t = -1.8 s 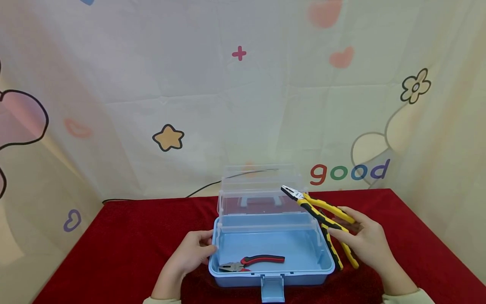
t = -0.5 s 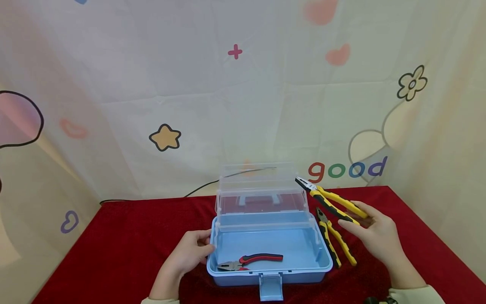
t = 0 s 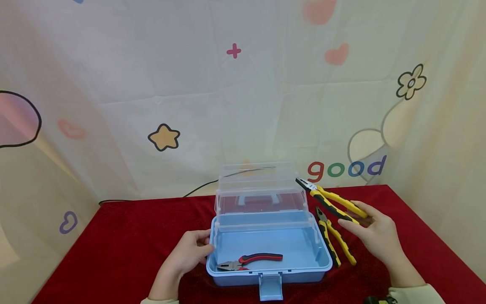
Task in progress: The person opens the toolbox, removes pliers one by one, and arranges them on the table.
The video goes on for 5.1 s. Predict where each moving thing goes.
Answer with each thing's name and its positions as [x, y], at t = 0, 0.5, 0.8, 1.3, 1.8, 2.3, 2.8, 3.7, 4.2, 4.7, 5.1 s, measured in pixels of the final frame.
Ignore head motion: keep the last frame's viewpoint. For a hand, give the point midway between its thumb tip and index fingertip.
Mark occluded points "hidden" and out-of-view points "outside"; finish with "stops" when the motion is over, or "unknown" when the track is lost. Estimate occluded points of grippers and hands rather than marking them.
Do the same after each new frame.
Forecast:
yellow and black pliers: [331, 201] [335, 201] [340, 200] [344, 202] [349, 208] [352, 211] [354, 215] [357, 220] stops
right hand: [341, 206] [344, 205] [348, 205] [353, 208] [355, 213] [358, 216] [360, 219] [362, 221] [364, 222] [363, 223] [361, 227]

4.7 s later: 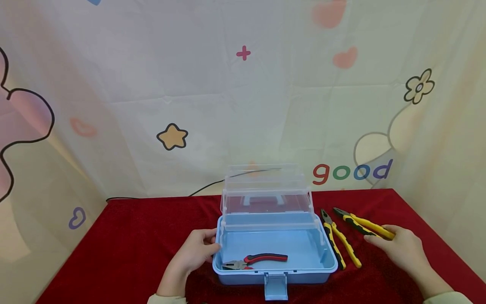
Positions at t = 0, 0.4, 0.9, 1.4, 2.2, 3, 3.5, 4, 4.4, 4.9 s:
yellow and black pliers: [361, 225] [360, 226] [357, 229] [354, 231] [351, 232] [352, 232] [351, 232] [351, 232] [350, 228] [350, 228]
right hand: [368, 226] [366, 230] [364, 234] [359, 240] [356, 246] [354, 247] [355, 247] [357, 248] [356, 246] [355, 240]

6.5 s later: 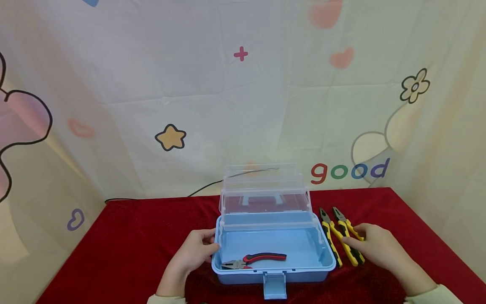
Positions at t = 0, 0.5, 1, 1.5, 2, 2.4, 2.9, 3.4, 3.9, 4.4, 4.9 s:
right hand: [344, 230] [341, 229] [335, 228] [326, 228] [318, 228] [311, 229] [302, 233] [294, 236] [286, 241] [278, 243] [273, 247]

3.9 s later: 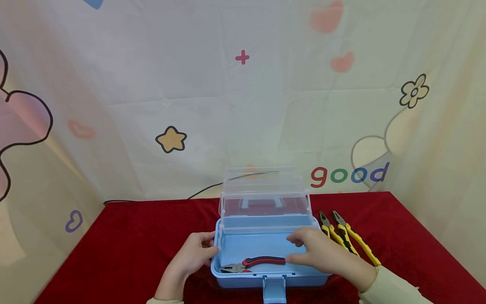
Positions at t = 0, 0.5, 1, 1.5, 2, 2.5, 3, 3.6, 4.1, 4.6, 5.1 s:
red and black pliers: [254, 264] [254, 264] [254, 264] [254, 264] [254, 264] [259, 263] [265, 261] [265, 261] [267, 257] [269, 255] [272, 254]
right hand: [286, 245] [278, 246] [273, 250] [269, 257] [268, 259] [273, 257] [280, 257] [281, 258] [281, 253] [281, 248] [283, 247]

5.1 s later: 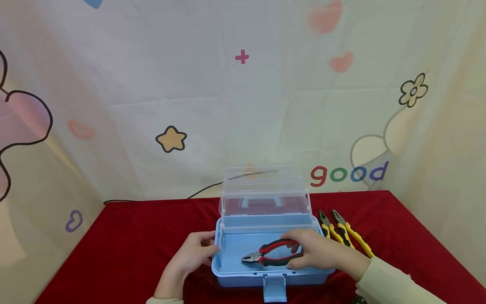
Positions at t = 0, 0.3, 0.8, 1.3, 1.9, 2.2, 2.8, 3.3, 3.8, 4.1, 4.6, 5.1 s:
red and black pliers: [272, 253] [274, 252] [274, 250] [276, 249] [280, 245] [284, 244] [294, 241] [301, 238] [307, 233] [311, 231] [318, 229] [325, 227]
right hand: [283, 246] [286, 245] [286, 244] [288, 245] [294, 243] [297, 242] [307, 240] [314, 239] [318, 236] [322, 233] [328, 231] [334, 229]

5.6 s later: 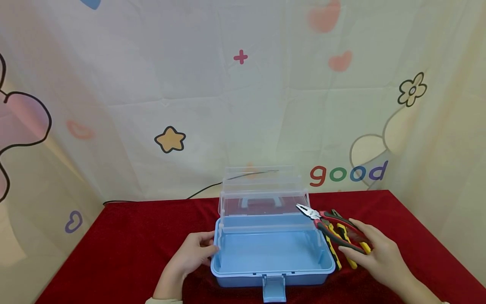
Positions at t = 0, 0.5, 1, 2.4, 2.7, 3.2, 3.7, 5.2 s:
red and black pliers: [331, 226] [337, 225] [342, 224] [357, 222] [361, 222] [365, 221] [369, 223] [369, 224]
right hand: [340, 229] [345, 228] [349, 226] [360, 224] [362, 224] [367, 223] stops

